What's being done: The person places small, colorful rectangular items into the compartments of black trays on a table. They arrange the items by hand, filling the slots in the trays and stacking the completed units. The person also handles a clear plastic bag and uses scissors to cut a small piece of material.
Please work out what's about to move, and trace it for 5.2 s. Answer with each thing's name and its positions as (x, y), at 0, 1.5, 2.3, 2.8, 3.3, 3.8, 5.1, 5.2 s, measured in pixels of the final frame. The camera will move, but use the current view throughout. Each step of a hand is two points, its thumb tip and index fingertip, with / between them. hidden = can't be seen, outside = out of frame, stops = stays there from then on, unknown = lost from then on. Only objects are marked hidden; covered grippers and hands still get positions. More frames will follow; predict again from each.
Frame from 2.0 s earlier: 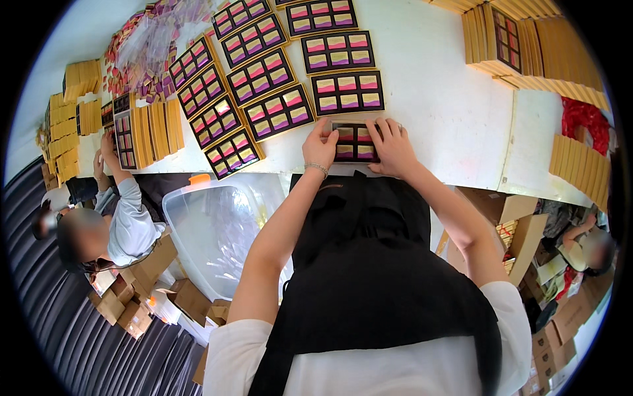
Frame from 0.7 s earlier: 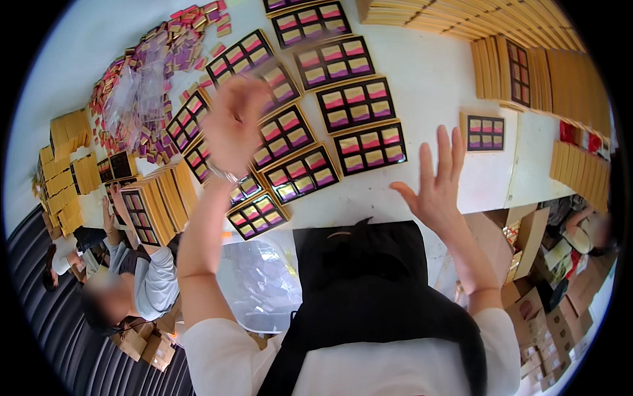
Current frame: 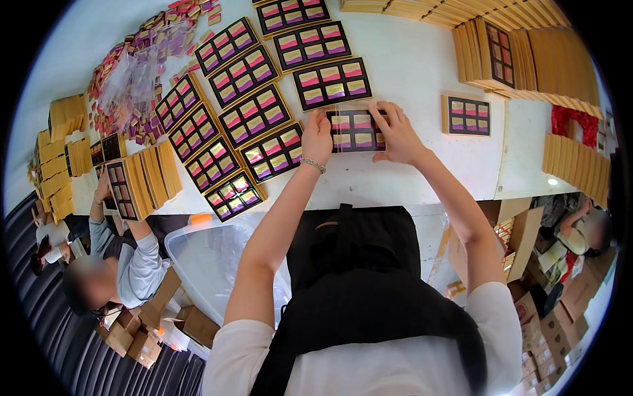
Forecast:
black and gold six-slot tray: (356, 131) (412, 145) stops
black and gold six-slot tray: (332, 83) (332, 83) (335, 85) (345, 84) (419, 88) (424, 64) stops
black and gold six-slot tray: (312, 45) (312, 45) (312, 45) (312, 45) (312, 45) (312, 45) (312, 45) (324, 60)
clear plastic lid: hidden (199, 20) (332, 84) (348, 87) hidden hidden hidden hidden
clear plastic lid: hidden hidden hidden hidden hidden (127, 80) (314, 47) (321, 57)
left hand: (323, 118)/(321, 112) (194, 44)/(196, 39) (298, 85)/(300, 82) (324, 98)/(316, 82) (166, 74)/(152, 69) (154, 69)/(143, 68) (280, 37)/(281, 49) (278, 43)/(282, 53)
right hand: (376, 159)/(370, 106) (318, 143)/(343, 71) (373, 113)/(354, 59) (367, 114)/(349, 64) (428, 120)/(429, 73) (352, 91)/(358, 40) (343, 93)/(347, 33) (351, 98)/(346, 41)

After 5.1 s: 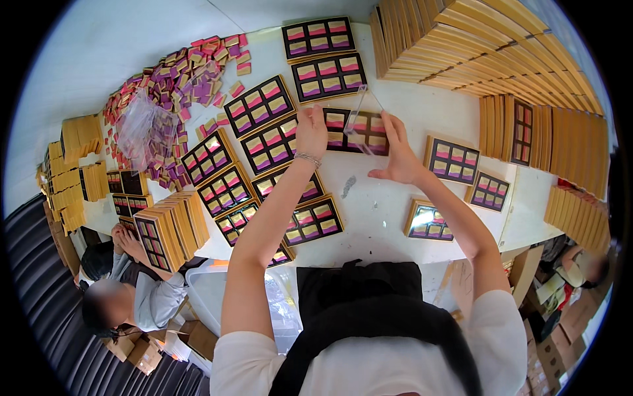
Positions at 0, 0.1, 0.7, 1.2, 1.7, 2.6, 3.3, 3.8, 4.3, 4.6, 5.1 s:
black and gold six-slot tray: (356, 132) (358, 137) (364, 137) (401, 153) (401, 153) (401, 153) (401, 153) (401, 153) (401, 153) hidden hidden
black and gold six-slot tray: (328, 76) (328, 76) (328, 76) (328, 76) (317, 77) (334, 87) (336, 93) (339, 94) (340, 97) (392, 154) (417, 161)
clear plastic lid: (348, 119) (354, 129) (364, 137) hidden hidden hidden hidden hidden hidden hidden hidden
clear plastic lid: hidden hidden hidden hidden (256, 74) (331, 81) (336, 93) (339, 94) (340, 97) hidden hidden
left hand: (314, 104)/(312, 112) (312, 108)/(314, 115) (334, 131)/(325, 119) (205, 108)/(201, 99) (225, 78)/(229, 71) (298, 80)/(303, 64) (306, 80)/(302, 71) (310, 86)/(305, 75) (314, 88)/(304, 75) (371, 145)/(355, 138) (394, 162)/(390, 155)
right hand: (373, 170)/(384, 111) (380, 173)/(382, 119) (367, 166)/(362, 119) (352, 120)/(356, 89) (320, 108)/(320, 47) (353, 130)/(363, 71) (350, 123)/(341, 75) (350, 125)/(350, 71) (355, 130)/(360, 82) (401, 173)/(423, 130) (444, 145)/(471, 130)

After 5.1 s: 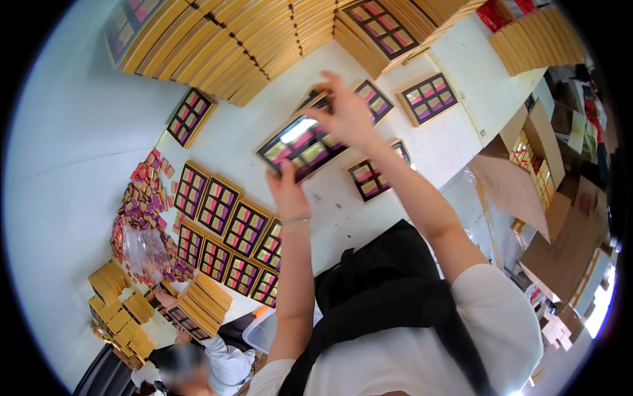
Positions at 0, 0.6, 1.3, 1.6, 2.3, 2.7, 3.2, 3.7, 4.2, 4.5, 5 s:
black and gold six-slot tray: (302, 142) (377, 168) (436, 84) (448, 103) (415, 2) outside hidden hidden hidden hidden hidden
black and gold six-slot tray: (191, 117) (191, 117) (191, 117) (191, 117) (191, 117) (191, 117) (191, 117) (215, 114) (196, 148) (211, 142) (229, 134)
clear plastic lid: hidden hidden hidden hidden hidden hidden hidden (147, 218) (192, 153) (212, 136) (236, 131)
left hand: (288, 157)/(286, 153) (358, 176)/(350, 167) (402, 89)/(409, 90) (395, 85)/(406, 84) outside outside (167, 239)/(155, 237) (144, 226)/(138, 224) (205, 159)/(186, 156) (173, 136)/(190, 132) (214, 126)/(213, 119)
right hand: (307, 112)/(330, 74) (400, 156)/(403, 136) (473, 63)/(443, 70) (494, 103)/(466, 92) (467, 34)/(438, 44) outside/(451, 9) (193, 160)/(195, 138) (197, 110)/(204, 96) (237, 181)/(207, 125) (247, 148)/(215, 110) (262, 145)/(231, 110)

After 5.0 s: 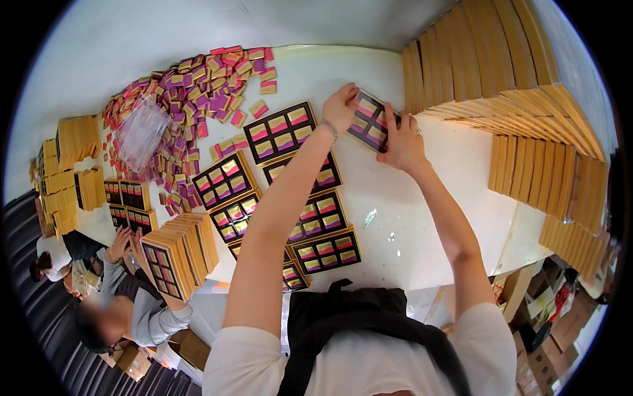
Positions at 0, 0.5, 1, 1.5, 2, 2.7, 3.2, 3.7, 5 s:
black and gold six-slot tray: (374, 122) (423, 176) (484, 249) stops
black and gold six-slot tray: (281, 132) (281, 132) (281, 132) (288, 132) (309, 110) (311, 105) (390, 146) (433, 194) (433, 194)
black and gold six-slot tray: (312, 173) (312, 173) (312, 173) (312, 173) (312, 173) (312, 173) (312, 173) (312, 173) (338, 156)
clear plastic lid: hidden hidden (268, 98) (286, 102) (306, 110) (308, 106) hidden hidden hidden
clear plastic lid: hidden hidden hidden hidden hidden hidden hidden (310, 166) (334, 159)
left hand: (359, 96)/(357, 86) (208, 102)/(198, 85) (245, 99)/(242, 98) (245, 138)/(235, 128) (271, 108)/(267, 101) (287, 123)/(278, 102) (191, 119)/(172, 104) (310, 177)/(323, 169) (309, 143)/(308, 140)
right hand: (384, 156)/(391, 104) (425, 207)/(439, 163) (324, 180)/(360, 101) (312, 146)/(322, 82) (337, 137)/(314, 83) (331, 130)/(316, 81) (387, 171)/(416, 138) (363, 215)/(386, 144) (339, 190)/(342, 148)

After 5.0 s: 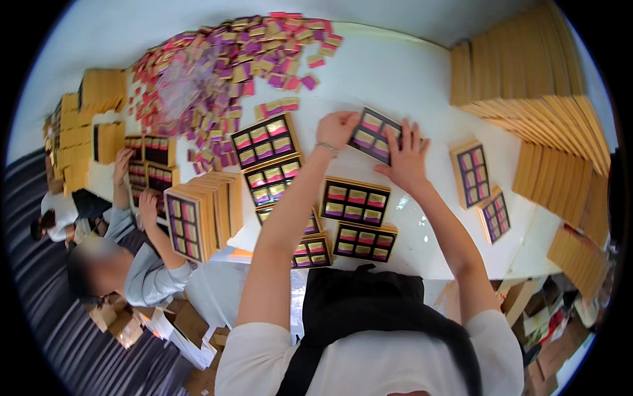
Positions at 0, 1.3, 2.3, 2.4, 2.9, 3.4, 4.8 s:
black and gold six-slot tray: (380, 137) (496, 210) (496, 210) (496, 210) (496, 210) (496, 210) hidden
black and gold six-slot tray: (355, 202) (355, 202) (373, 172) (372, 172) (369, 170) (373, 171) (502, 246)
clear plastic lid: hidden (388, 175) (374, 174) (374, 174) (372, 172) (376, 174) hidden
left hand: (358, 117)/(356, 116) (347, 179)/(341, 167) (348, 156)/(340, 147) (347, 156)/(339, 147) (347, 157)/(337, 147) (354, 161)/(348, 150) (499, 264)/(488, 248)
right hand: (379, 168)/(390, 127) (399, 227)/(431, 173) (380, 204)/(370, 168) (379, 202)/(371, 167) (374, 198)/(376, 159) (375, 199)/(388, 164) (515, 252)/(512, 242)

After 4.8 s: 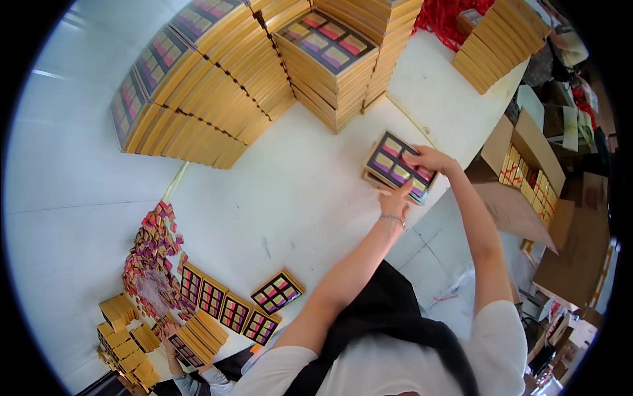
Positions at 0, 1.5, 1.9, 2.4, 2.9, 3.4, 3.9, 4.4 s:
black and gold six-slot tray: (402, 166) outside outside (300, 155) (308, 126) stops
left hand: (410, 184)/(393, 185) outside/(338, 0) outside (302, 165)/(291, 163) (304, 185)/(281, 176) (208, 302)/(196, 305) (160, 292)/(165, 311) (166, 287)/(164, 289)
right hand: (404, 158)/(404, 151) outside outside (422, 61)/(431, 60) (330, 172)/(342, 157) (198, 261)/(183, 251) (151, 270)/(149, 253) (146, 269)/(149, 266)

